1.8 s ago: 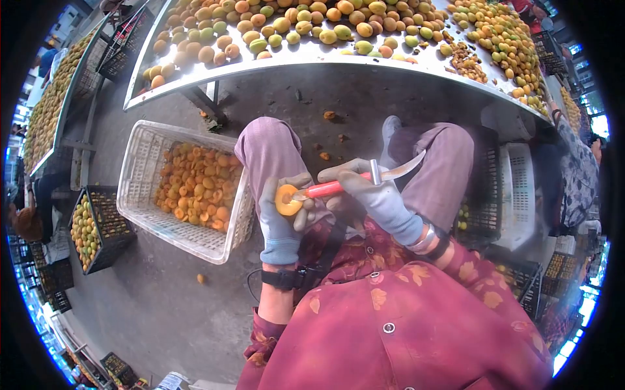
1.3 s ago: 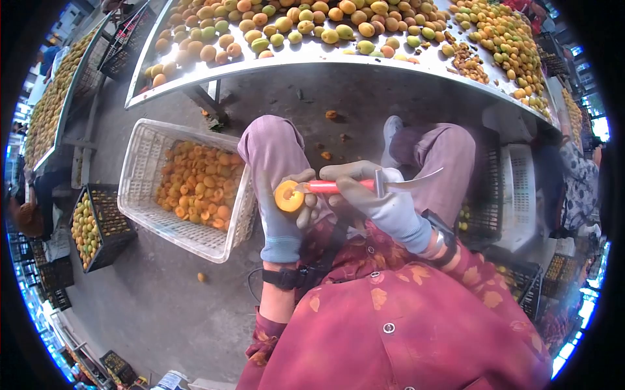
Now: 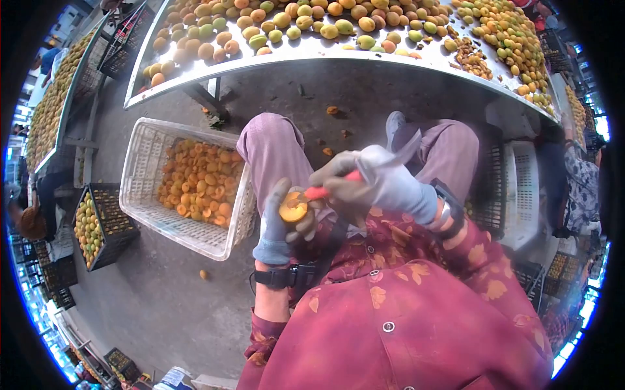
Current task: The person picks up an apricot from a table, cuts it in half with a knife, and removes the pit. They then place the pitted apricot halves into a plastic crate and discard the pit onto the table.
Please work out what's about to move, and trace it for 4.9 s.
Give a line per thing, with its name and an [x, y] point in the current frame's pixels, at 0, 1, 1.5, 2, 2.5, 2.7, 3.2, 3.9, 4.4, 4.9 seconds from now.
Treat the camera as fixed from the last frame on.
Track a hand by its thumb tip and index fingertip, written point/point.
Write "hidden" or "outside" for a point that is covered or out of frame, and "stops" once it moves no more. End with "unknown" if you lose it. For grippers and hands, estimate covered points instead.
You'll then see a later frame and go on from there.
red-handled knife: [359, 174] [368, 178] [368, 209] [368, 162] [367, 157] [368, 155] [356, 159] [358, 164] [362, 160] [331, 175]
apricot half: [293, 208] [302, 202] [295, 205] [304, 208] [304, 199] [308, 205] [310, 213] [313, 212] [317, 209] [317, 200]
apricot pit piece: [294, 203] [302, 198] [297, 200] [305, 204] [304, 193] [309, 199] [313, 203] [314, 206] [313, 205] [324, 198]
left hand: [279, 180]/[312, 204] [289, 175]/[322, 199] [286, 179]/[316, 200] [298, 177]/[324, 210] [287, 175]/[318, 197] [298, 177]/[327, 202] [304, 188]/[333, 204] [304, 185]/[335, 205] [305, 182]/[337, 206] [296, 171]/[323, 188]
right hand: [329, 184]/[318, 183] [343, 183]/[326, 176] [349, 218]/[331, 196] [344, 174]/[331, 174] [341, 164]/[330, 169] [345, 170]/[333, 171] [344, 158]/[332, 171] [343, 159]/[330, 171] [351, 149]/[339, 163] [317, 182]/[322, 182]

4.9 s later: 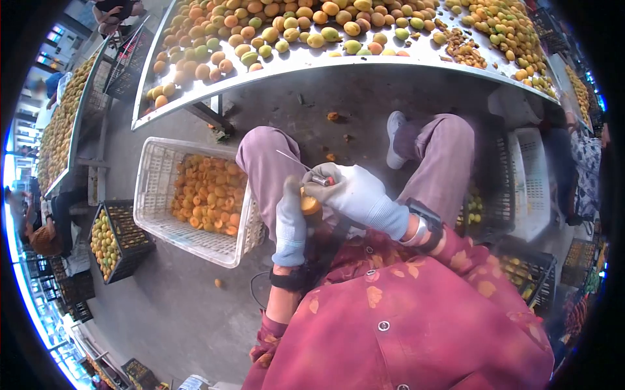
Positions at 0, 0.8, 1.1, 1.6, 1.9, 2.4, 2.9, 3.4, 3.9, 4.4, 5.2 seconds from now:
red-handled knife: [318, 179] [340, 188] [497, 119] [515, 53] [484, 82] [421, 77] [415, 80] [425, 97] [419, 58] [428, 112] [444, 119]
apricot half: [310, 204] [285, 202] [196, 212] hidden hidden hidden hidden hidden hidden hidden hidden
apricot pit piece: [312, 201] [327, 187] [479, 117] hidden hidden hidden hidden hidden hidden hidden hidden
yellow apricot with brown blemish: hidden hidden hidden hidden hidden hidden hidden [343, 30] [371, 88] [384, 111] [371, 118]
reddish apricot with green leaf: hidden hidden hidden hidden hidden hidden hidden [353, 18] [389, 66] [407, 80] [429, 91]
left hand: [287, 178]/[316, 192] [281, 191]/[282, 182] [177, 196]/[189, 191] [182, 189]/[183, 189] [175, 153]/[181, 155] [340, 20]/[341, 10] [356, 27]/[357, 19] [346, 29]/[343, 20] [372, 98]/[368, 72] [395, 123]/[386, 83] [381, 130]/[365, 89]
right hand: [304, 188]/[312, 187] [333, 191]/[336, 175] [481, 117]/[482, 116] [504, 44]/[506, 44] [483, 64]/[468, 55] [410, 69]/[396, 72] [404, 74]/[391, 77] [415, 87]/[399, 88] [407, 47]/[388, 50] [429, 66]/[393, 70] [450, 81]/[414, 80]

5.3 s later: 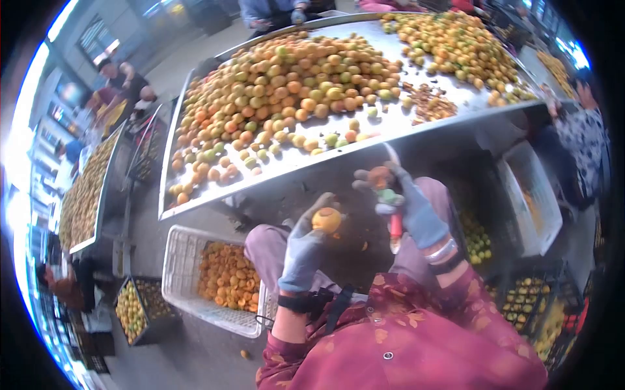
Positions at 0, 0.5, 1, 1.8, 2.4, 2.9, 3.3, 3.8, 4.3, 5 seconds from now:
red-handled knife: [394, 197] [384, 205] [375, 242] [396, 237] [402, 233] [411, 231] [408, 228] [391, 225] [367, 211] [339, 119]
yellow apricot with brown blemish: [326, 220] [311, 248] [310, 255] [317, 253] [319, 252] [318, 252] [315, 253] [310, 254] [306, 255] [259, 164]
reddish apricot with green leaf: [380, 177] [371, 184] [361, 223] [387, 218] [392, 214] [400, 208] [395, 208] [376, 206] [350, 192] [324, 103]
left hand: [329, 229]/[327, 198] [310, 257]/[313, 234] [311, 259]/[311, 242] [325, 258]/[316, 239] [326, 258]/[317, 239] [324, 258]/[317, 239] [308, 258]/[314, 239] [306, 259]/[312, 239] [298, 262]/[309, 240] [250, 170]/[260, 153]
right hand: [396, 164]/[369, 171] [385, 173]/[360, 176] [368, 210]/[362, 226] [394, 206]/[388, 222] [399, 202]/[395, 219] [410, 198]/[401, 210] [404, 197]/[379, 207] [388, 190]/[361, 203] [358, 177]/[332, 190] [331, 90]/[318, 100]

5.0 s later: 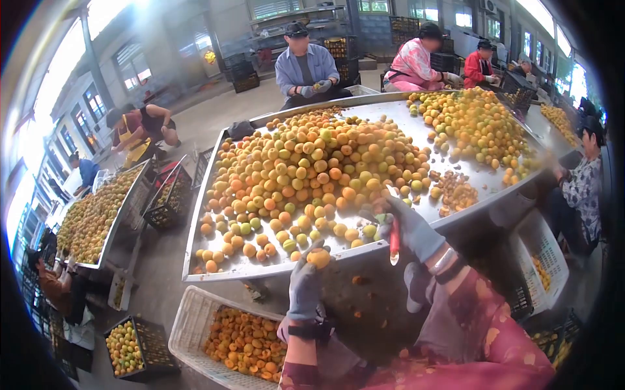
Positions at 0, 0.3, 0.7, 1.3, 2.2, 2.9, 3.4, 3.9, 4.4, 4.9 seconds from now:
red-handled knife: [394, 222] [380, 189] [363, 177] [356, 137] [346, 125] [348, 124] [348, 120] [336, 118] [326, 118] [321, 120]
yellow apricot with brown blemish: [318, 258] [329, 230] [326, 225] [334, 217] [325, 196] [327, 193] [326, 193] [326, 197] [318, 199] [314, 203]
reddish apricot with green leaf: [382, 207] [368, 173] [350, 163] hidden hidden hidden [341, 109] [330, 106] [323, 103] [317, 101]
left hand: [312, 265]/[318, 247] [322, 230]/[329, 218] [321, 224]/[326, 215] [330, 217]/[336, 209] [320, 195]/[328, 188] [322, 193]/[330, 186] [321, 193]/[330, 185] [321, 198]/[331, 190] [313, 199]/[322, 194] [308, 204]/[318, 197]
right hand: [389, 195]/[377, 203] [377, 161]/[369, 169] [357, 152]/[351, 159] [354, 115]/[347, 118] [345, 105]/[340, 108] [348, 106]/[343, 109] [347, 101]/[344, 104] [334, 100]/[331, 101] [323, 97]/[321, 99] [316, 98]/[314, 100]

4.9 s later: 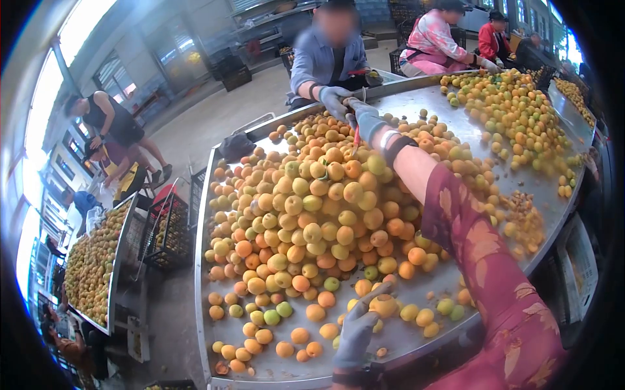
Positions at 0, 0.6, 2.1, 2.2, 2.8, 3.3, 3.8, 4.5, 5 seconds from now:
red-handled knife: [357, 135] [386, 170] [487, 322] [487, 318] [478, 328] [485, 328] [481, 325] stops
yellow apricot with brown blemish: [383, 306] [386, 307] [426, 341] [420, 336] [427, 334] [413, 328] [422, 328] stops
left hand: [376, 317]/[385, 288] [381, 318]/[390, 286] [439, 342]/[430, 324] [437, 339]/[426, 322] [436, 339]/[425, 317] [398, 336]/[412, 312] [419, 336]/[417, 309] [417, 338]/[421, 310] [415, 339]/[416, 310]
right hand: [346, 99]/[344, 103] [366, 142]/[359, 151] [482, 308]/[458, 319] [482, 304]/[459, 315] [473, 323]/[455, 314] [486, 322]/[465, 312] [482, 318]/[460, 311] [480, 319]/[457, 317] [476, 322]/[454, 316]

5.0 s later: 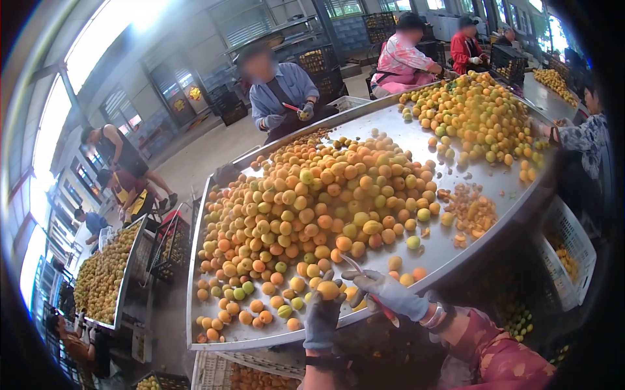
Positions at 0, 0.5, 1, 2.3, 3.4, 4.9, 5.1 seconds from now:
red-handled knife: [371, 291] [371, 297] [366, 300] [364, 332] [367, 321] [364, 299] [364, 301]
yellow apricot with brown blemish: [328, 290] [328, 290] [315, 293] [272, 387] [308, 334] [331, 293] [329, 296]
left hand: [314, 293]/[325, 276] [319, 295]/[326, 284] [305, 297]/[315, 282] outside/[264, 372] [304, 344]/[299, 316] [339, 298]/[325, 273] [338, 303]/[327, 277]
right hand: [358, 280]/[346, 277] [358, 283]/[346, 281] [355, 284]/[348, 281] [349, 316]/[347, 326] [356, 316]/[342, 313] [359, 306]/[354, 300] [361, 309]/[355, 301]

